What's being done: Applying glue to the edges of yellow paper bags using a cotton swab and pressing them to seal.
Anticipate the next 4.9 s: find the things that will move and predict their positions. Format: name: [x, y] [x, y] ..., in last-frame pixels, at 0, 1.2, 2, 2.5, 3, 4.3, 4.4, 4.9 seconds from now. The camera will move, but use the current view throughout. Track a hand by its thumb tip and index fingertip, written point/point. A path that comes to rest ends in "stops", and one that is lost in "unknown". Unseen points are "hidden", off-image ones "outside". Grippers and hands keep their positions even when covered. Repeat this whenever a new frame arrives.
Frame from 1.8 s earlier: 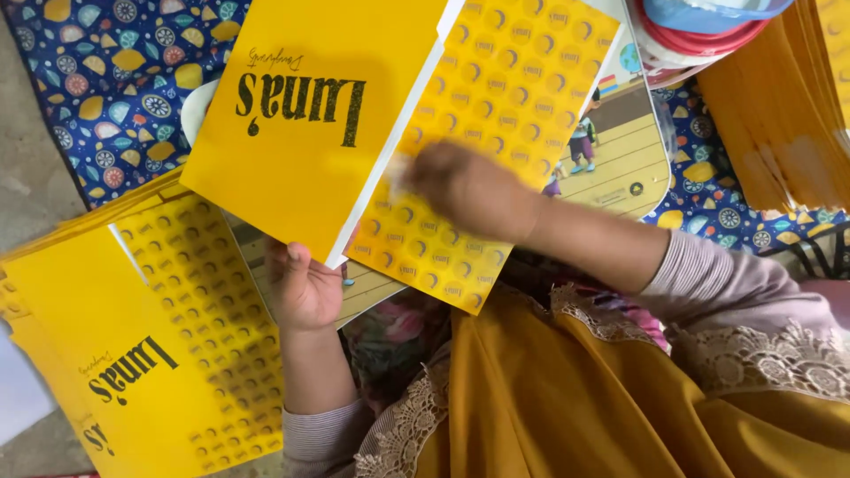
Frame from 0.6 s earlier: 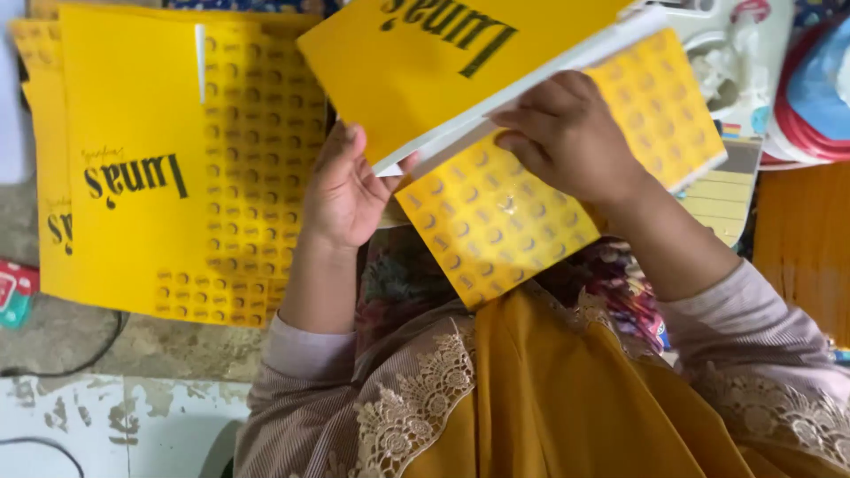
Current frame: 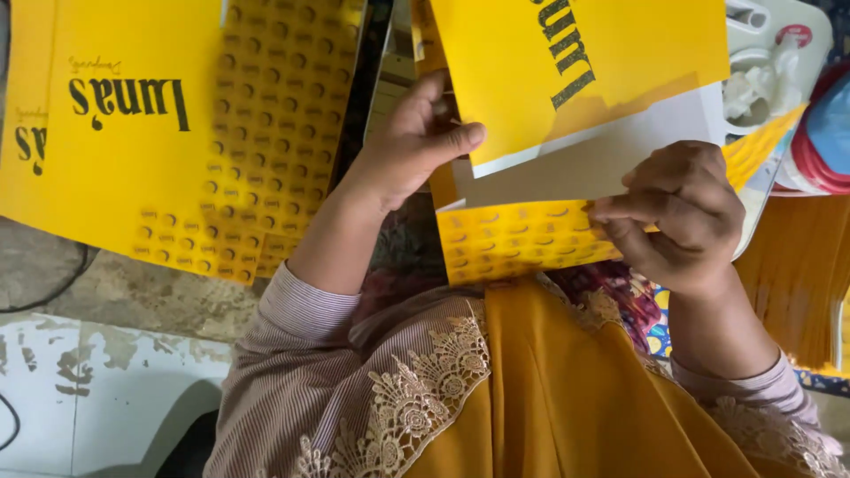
yellow Luna's paper bag: [584, 100] [605, 112] [583, 95] [583, 89] stops
left hand: [480, 134]/[479, 84] [483, 180]/[474, 106] [463, 160]/[468, 60] [475, 131]/[466, 59] [469, 135]/[464, 67] [484, 136]/[462, 60] stops
right hand: [599, 200]/[603, 204] [572, 146]/[577, 140] [555, 130]/[557, 121] [553, 127]/[555, 122] [558, 137]/[559, 116] [564, 141]/[570, 119] stops

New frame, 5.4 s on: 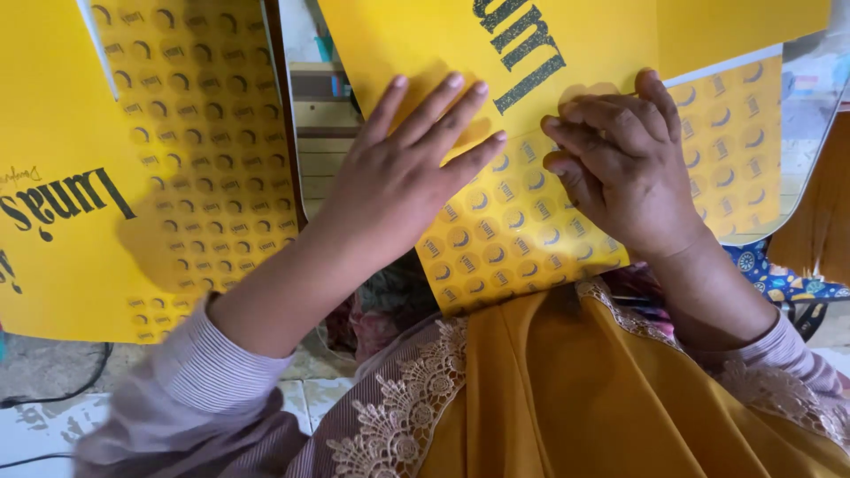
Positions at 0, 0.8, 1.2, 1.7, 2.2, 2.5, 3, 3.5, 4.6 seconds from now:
yellow Luna's paper bag: [564, 90] [574, 89] [574, 91] [573, 92] [567, 87] [569, 84] [597, 87] [557, 77] [525, 68]
small white cotton wad: hidden hidden hidden hidden hidden hidden hidden [807, 176] [723, 155]
left hand: [428, 168]/[503, 134] [438, 178]/[516, 133] [449, 170]/[520, 135] [437, 171]/[520, 137] [441, 165]/[517, 138] [439, 162]/[514, 140] [446, 187]/[518, 145] [429, 200]/[500, 149] [428, 194]/[483, 148]
right hand: [547, 156]/[548, 124] [542, 211]/[546, 159] [539, 220]/[552, 165] [545, 213]/[556, 158] [547, 203]/[558, 146] [604, 173]/[630, 113] [630, 165]/[650, 112] [842, 195]/[843, 194] [722, 170]/[731, 151]

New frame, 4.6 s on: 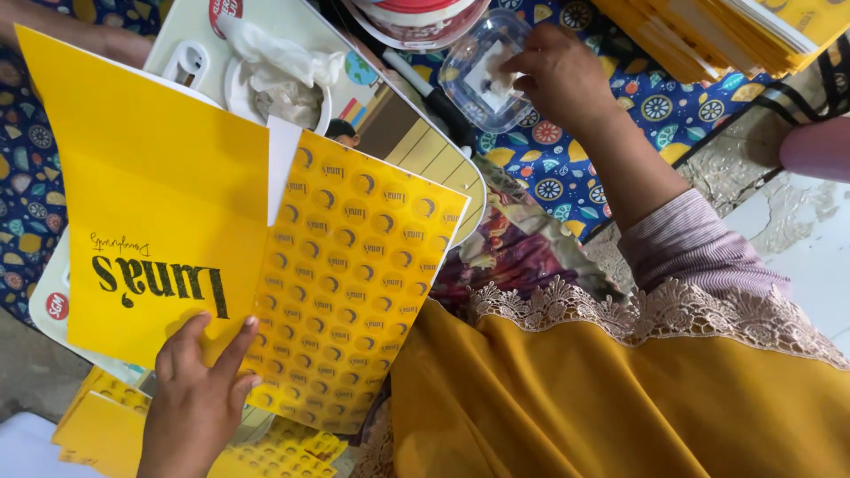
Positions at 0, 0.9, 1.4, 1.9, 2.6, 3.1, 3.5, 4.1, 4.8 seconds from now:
yellow Luna's paper bag: [246, 239] [261, 236] [252, 256] [237, 268] [234, 280] stops
small white cotton wad: [505, 69] [520, 70] [328, 163] [241, 299] [285, 219] [271, 268] [283, 231] [254, 239] [281, 271]
left hand: [255, 376]/[252, 325] [257, 377]/[259, 320] [240, 373]/[253, 316] [232, 367]/[251, 319] [238, 364]/[253, 319] stops
right hand: [517, 80]/[501, 65] [549, 59]/[525, 55] [330, 164]/[317, 154] [231, 296]/[225, 306] [283, 206]/[284, 217] [262, 255]/[262, 270] [273, 218]/[277, 230] [246, 209]/[239, 239] [277, 254]/[269, 270]

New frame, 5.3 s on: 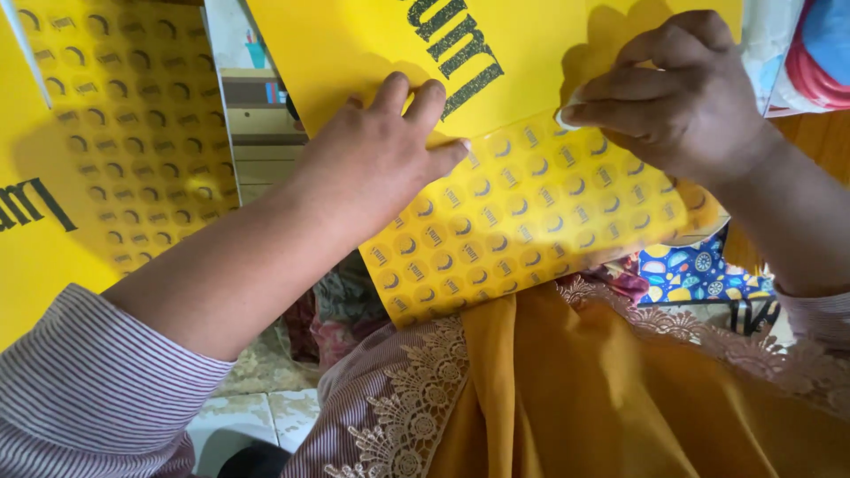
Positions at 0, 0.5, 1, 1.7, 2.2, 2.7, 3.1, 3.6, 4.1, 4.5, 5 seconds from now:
small white cotton wad: [566, 118] [533, 133] [517, 137] [449, 170] [439, 175] [464, 177] [486, 179] [566, 112] [550, 118] [515, 119] [505, 133]
left hand: [380, 165]/[460, 139] [384, 162]/[460, 139] [384, 157]/[454, 144] [415, 155]/[455, 145] [410, 161]/[455, 144] [415, 160]/[457, 140] [386, 158]/[446, 143] [382, 148]/[458, 140] [392, 149]/[464, 140] [395, 149]/[457, 141] [400, 147]/[469, 139]
right hand: [586, 91]/[565, 106] [553, 104]/[528, 121] [527, 118]/[510, 126] [417, 266]/[420, 181] [430, 267]/[430, 179] [419, 268]/[421, 183] [488, 254]/[485, 176] [542, 188]/[567, 93] [518, 187]/[551, 93] [481, 208]/[494, 117] [453, 226]/[470, 140]

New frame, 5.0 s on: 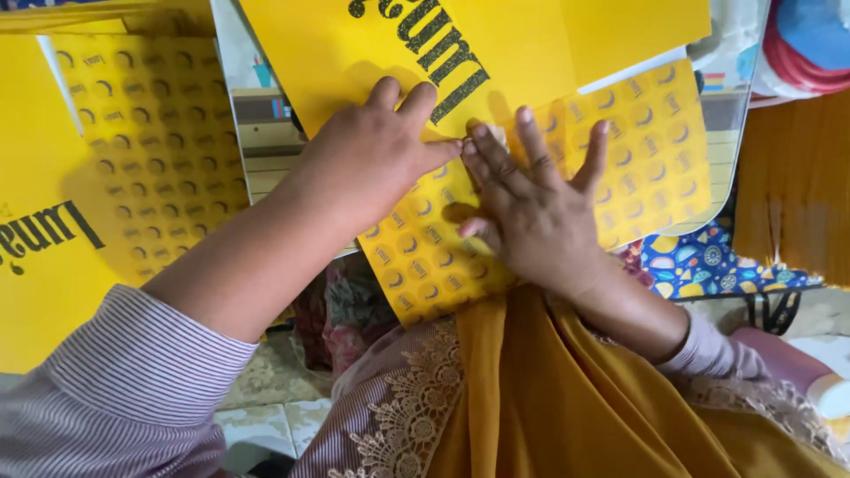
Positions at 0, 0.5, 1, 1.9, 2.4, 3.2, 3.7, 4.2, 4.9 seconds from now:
yellow Luna's paper bag: [494, 93] [493, 90] [493, 89] [498, 90] [497, 91] [491, 91] [475, 93] [453, 99] [441, 108]
small white cotton wad: [490, 135] [491, 131] [566, 106] [568, 182] [491, 179] [418, 174] [447, 161] [424, 162] [341, 174]
left hand: [393, 155]/[458, 144] [388, 157]/[449, 151] [377, 155]/[455, 140] [377, 156]/[447, 144] [380, 152]/[447, 142] [389, 154]/[443, 106] [394, 204]/[329, 121] [395, 225]/[322, 122] [370, 198]/[297, 121]
right hand: [446, 226]/[458, 145] [458, 213]/[473, 132] [556, 164]/[562, 103] [545, 248]/[565, 178] [482, 256]/[490, 175] [422, 263]/[409, 176] [448, 237]/[450, 153] [441, 235]/[424, 160] [355, 257]/[330, 193]

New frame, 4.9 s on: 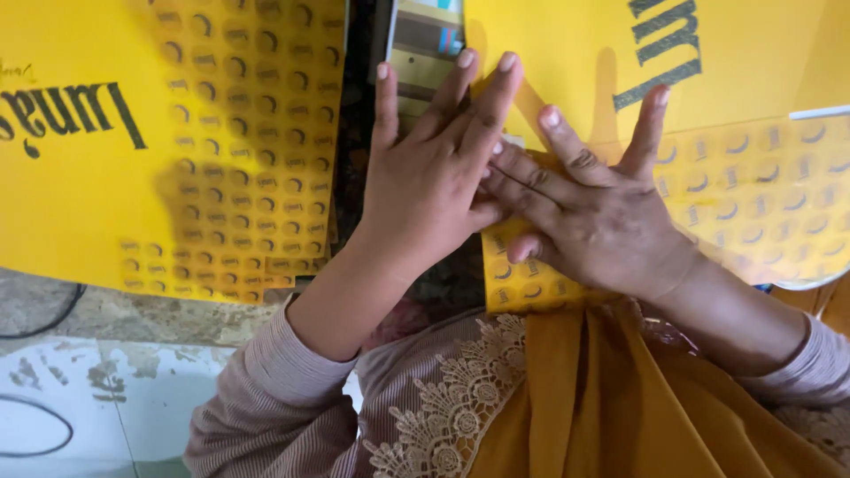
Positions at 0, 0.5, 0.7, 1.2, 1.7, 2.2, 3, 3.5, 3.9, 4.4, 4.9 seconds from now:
yellow Luna's paper bag: [684, 104] [689, 100] [692, 101] [707, 98] [702, 99] [697, 93] stops
small white cotton wad: [503, 146] [504, 143] [492, 167] [678, 130] [687, 126] [730, 125] [813, 96] [641, 126] [771, 109] [769, 121] [623, 139]
left hand: [505, 177]/[506, 73] [518, 198]/[503, 77] [507, 206]/[494, 72] [541, 206]/[520, 76] [594, 188]/[627, 80] [596, 185]/[619, 80] [599, 185]/[618, 78] [582, 182]/[622, 80] [590, 188]/[619, 83] [592, 187]/[620, 83] [614, 177]/[624, 81]
right hand: [496, 246]/[478, 164] [470, 229]/[463, 154] [486, 243]/[493, 158] [658, 215]/[663, 114] [654, 213]/[665, 121] [712, 208]/[713, 111] [759, 157]/[816, 70] [603, 229]/[611, 132] [721, 182]/[744, 105] [772, 171]/[764, 110] [602, 225]/[600, 145]

